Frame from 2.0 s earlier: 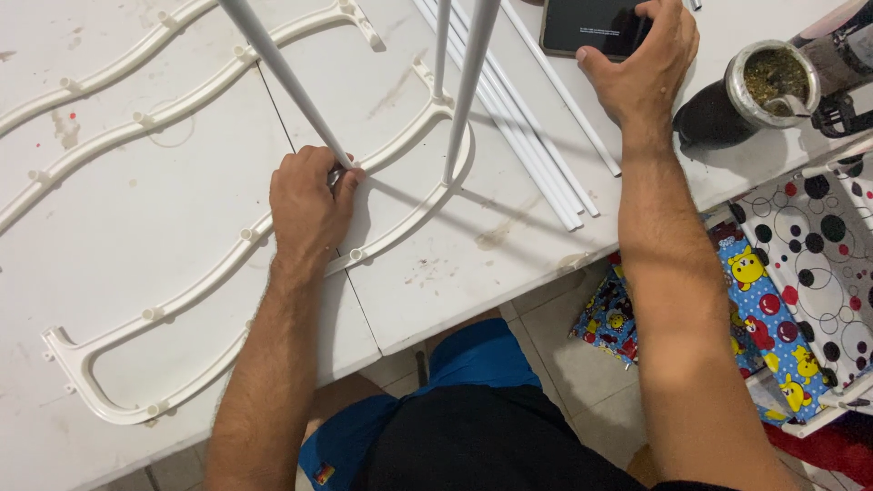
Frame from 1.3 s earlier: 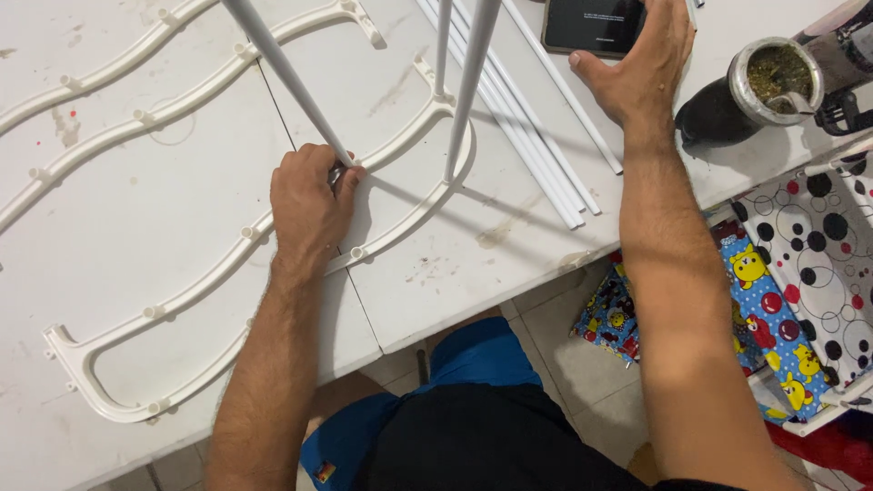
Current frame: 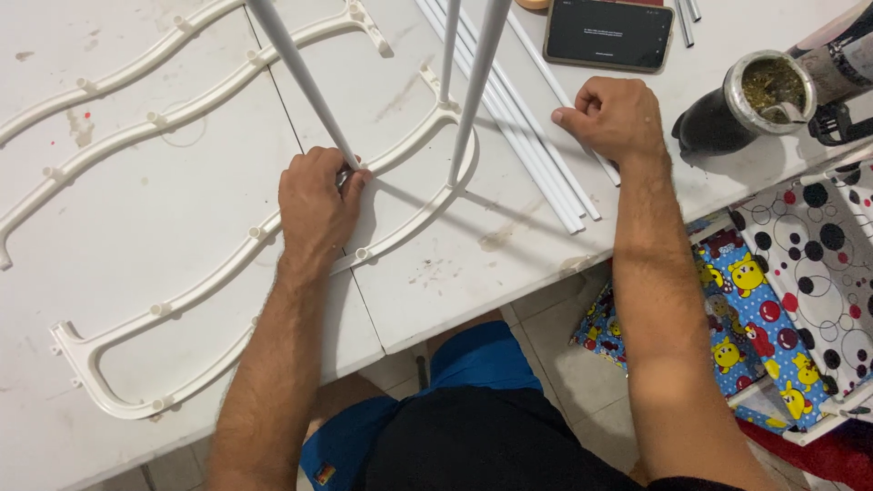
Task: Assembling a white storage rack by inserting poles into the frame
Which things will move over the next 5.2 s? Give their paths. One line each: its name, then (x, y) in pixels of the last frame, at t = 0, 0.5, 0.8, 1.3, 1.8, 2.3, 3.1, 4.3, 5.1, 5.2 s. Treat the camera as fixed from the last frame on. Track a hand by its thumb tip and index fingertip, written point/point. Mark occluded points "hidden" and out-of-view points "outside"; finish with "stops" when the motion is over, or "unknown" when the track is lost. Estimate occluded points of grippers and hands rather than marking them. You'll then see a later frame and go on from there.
white pole: (557, 85) (683, 167) (670, 279) (413, 254) (304, 175) (329, 148) (292, 196) stops
white pole: (521, 104) (521, 104) (521, 104) (521, 104) (521, 104) (521, 104) (510, 83) (156, 203) (120, 207) (113, 227)
left hand: (362, 172)/(344, 186) (359, 176)/(339, 145) (351, 225)/(346, 222) (375, 257)/(364, 247) (371, 255)/(361, 248) (372, 254)/(358, 252) (371, 252)/(359, 251) (256, 241)/(259, 228) (247, 241)/(252, 242) (245, 245)/(249, 240)
right hand: (558, 116)/(583, 118) (656, 192)/(682, 144) (626, 312)/(691, 327) (392, 292)/(366, 274) (331, 179)/(331, 205) (334, 194)/(332, 207) (564, 154)/(571, 140) (102, 288)/(172, 257) (65, 273)/(151, 251) (67, 314)/(148, 283)

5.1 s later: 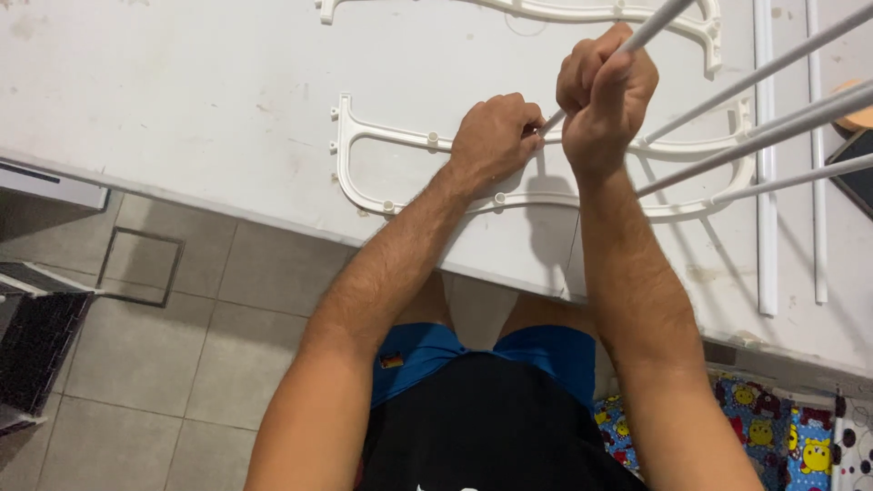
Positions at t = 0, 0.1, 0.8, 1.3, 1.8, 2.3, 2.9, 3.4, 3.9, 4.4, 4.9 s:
white pole: (634, 41) (621, 51) (641, 22) (637, 21) (612, 13) outside (589, 39) stops
white pole: (818, 150) (818, 150) (818, 150) (818, 150) (818, 150) (818, 150) (818, 150) (818, 150) (848, 136) (831, 193) (826, 191)
left hand: (538, 134)/(535, 138) (535, 136)/(534, 135) (539, 134)/(532, 137) (539, 134)/(532, 135) (531, 143)/(524, 140) (541, 136)/(519, 140) (531, 143)/(524, 130) (524, 151)/(523, 149) (507, 195)/(512, 190) (513, 212)/(521, 198) (508, 211)/(521, 199)
right hand: (622, 57)/(595, 87) (585, 86)/(565, 107) (658, 16)/(615, 47) (625, 33)/(598, 60) (610, 36)/(578, 67) (623, 39)/(583, 72) (669, 301)/(666, 298) (821, 284)/(847, 276) (805, 263)/(829, 262) (835, 280)/(846, 267) (815, 267)/(820, 281)

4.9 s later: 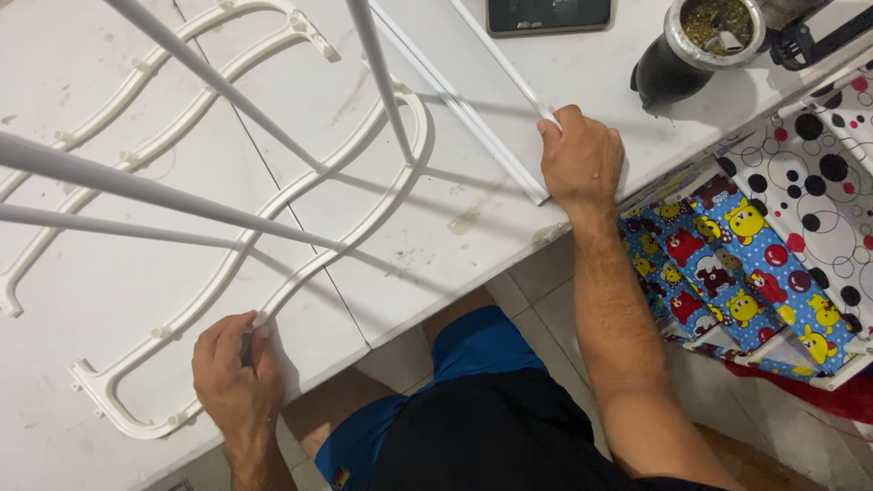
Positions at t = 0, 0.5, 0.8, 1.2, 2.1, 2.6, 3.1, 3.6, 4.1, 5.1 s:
white pole: (498, 57) (505, 52) (495, 54) (492, 57) (493, 59) (491, 60) (493, 61) (494, 61) (495, 62) (587, 209)
right hand: (544, 124)/(561, 130) (551, 123)/(565, 126) (549, 126)/(564, 128) (549, 125)/(563, 130) (548, 126)/(562, 128) (548, 127)/(563, 127) (547, 126)/(562, 129) (548, 126)/(562, 129) (547, 126)/(563, 129) (606, 197)/(583, 202)

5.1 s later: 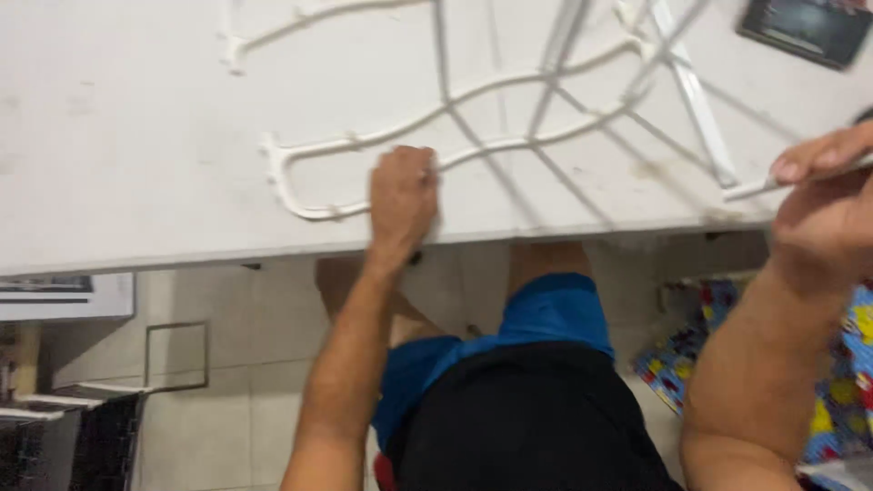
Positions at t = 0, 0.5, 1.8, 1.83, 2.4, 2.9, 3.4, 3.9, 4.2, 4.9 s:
white pole: (832, 168) (433, 89) outside outside outside outside (363, 10) outside stops
left hand: (428, 176)/(431, 161) (432, 179)/(423, 151) (429, 174)/(425, 175) (430, 173)/(426, 175) (423, 174)/(418, 181) (423, 173)/(419, 176) (431, 163)/(425, 164) (436, 165)/(427, 166) (432, 170)/(426, 173) (434, 162)/(430, 165)
right hand: outside/(827, 163) (426, 138)/(423, 140) (408, 123)/(438, 117) (409, 123)/(437, 117) (412, 34)/(403, 104) (393, 63)/(410, 101) (434, 83)/(433, 123) (441, 188)/(448, 146) (692, 138)/(702, 132) (719, 108)/(722, 119)

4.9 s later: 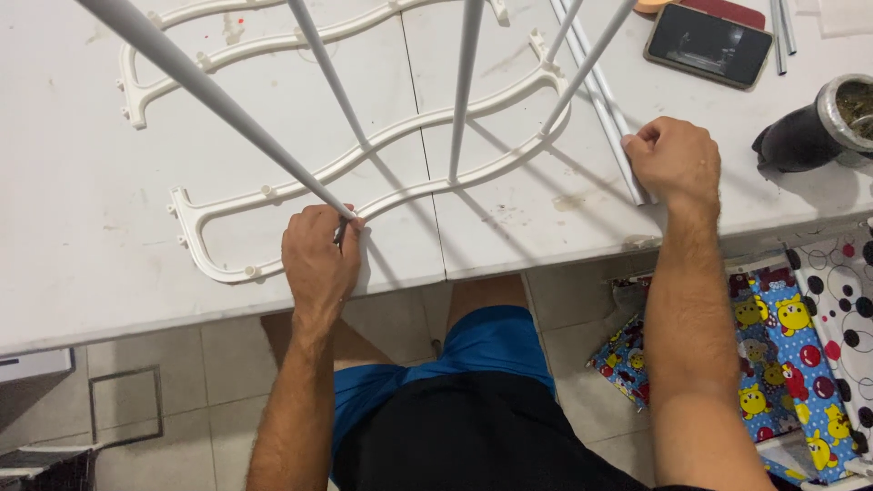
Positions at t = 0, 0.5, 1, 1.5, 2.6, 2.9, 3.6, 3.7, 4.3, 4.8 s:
white pole: (600, 79) (737, 61) (825, 204) (278, 204) (110, 27) outside (186, 146) stops
white pole: (596, 98) (596, 98) (596, 98) (596, 98) (596, 98) (596, 98) (596, 98) (596, 98) (566, 63) (581, 56)
left hand: (354, 218)/(351, 219) (355, 218)/(349, 213) (344, 226)/(335, 213) (186, 233)/(191, 209) (268, 193)/(267, 187) (269, 194)/(267, 192) (275, 193)/(271, 188) (272, 195)/(270, 190) (275, 198)/(262, 198) (274, 198)/(274, 192)
right hand: (633, 140)/(637, 148) (726, 110)/(715, 109) outside/(817, 191) (219, 275)/(245, 241) (73, 82)/(126, 129) (69, 27)/(114, 99) (278, 368)/(281, 334) (390, 336)/(390, 331) (598, 172)/(618, 175) (618, 166)/(628, 164)

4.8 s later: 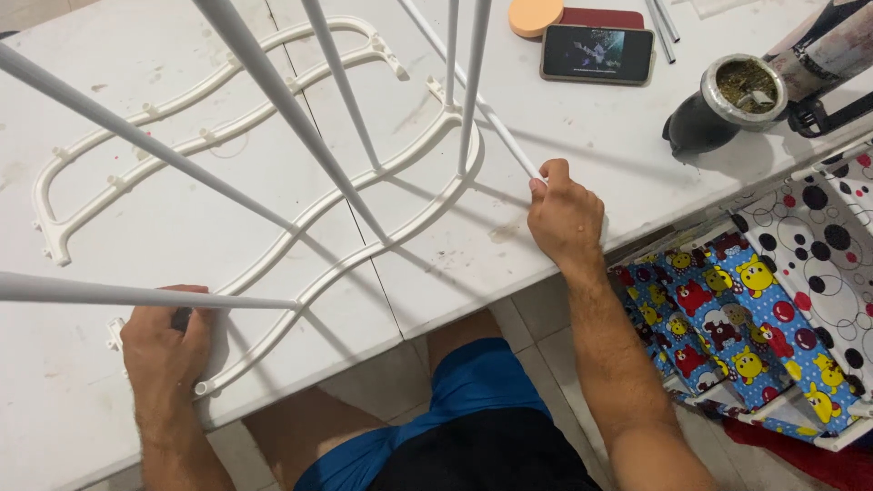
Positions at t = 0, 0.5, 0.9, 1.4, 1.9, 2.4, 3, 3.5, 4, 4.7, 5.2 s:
white wavy plastic rack frame: (311, 256) (311, 256) (311, 256) (311, 256) (311, 256) (310, 257) (342, 204) (343, 181) stops
white pole: (293, 112) (293, 112) (293, 112) (293, 112) (293, 112) (293, 112) (401, 86) (405, 74) (407, 81) stops
white pole: (136, 136) (136, 136) (136, 136) (136, 136) (136, 136) (136, 136) (249, 90) (272, 79) (280, 83) stops
white pole: (136, 296) (136, 296) (136, 296) (136, 296) (136, 296) (136, 296) (192, 125) (255, 102) (264, 109) stops
white pole: (82, 289) (82, 289) (82, 289) (82, 289) (82, 289) (82, 289) (99, 199) (109, 156) (116, 161) stops
white pole: (473, 93) (474, 99) (476, 99) (475, 98) (478, 98) (478, 97) (537, 80) (550, 79) (581, 77) (728, 112) (732, 124)
left hand: (205, 303)/(204, 296) (206, 302)/(207, 297) (205, 304)/(206, 298) (205, 303)/(205, 297) (205, 302)/(206, 297) (209, 301)/(206, 298) (257, 255)/(247, 252) (267, 226)/(256, 227) stops
right hand: (537, 185)/(546, 181) (533, 183)/(545, 174) (534, 184)/(546, 174) (533, 184)/(546, 175) (535, 184)/(547, 175) (535, 184)/(547, 175) (560, 175)/(569, 169) (564, 171)/(573, 167) (574, 171)/(565, 177) (617, 189)/(590, 202) (616, 194)/(590, 205)

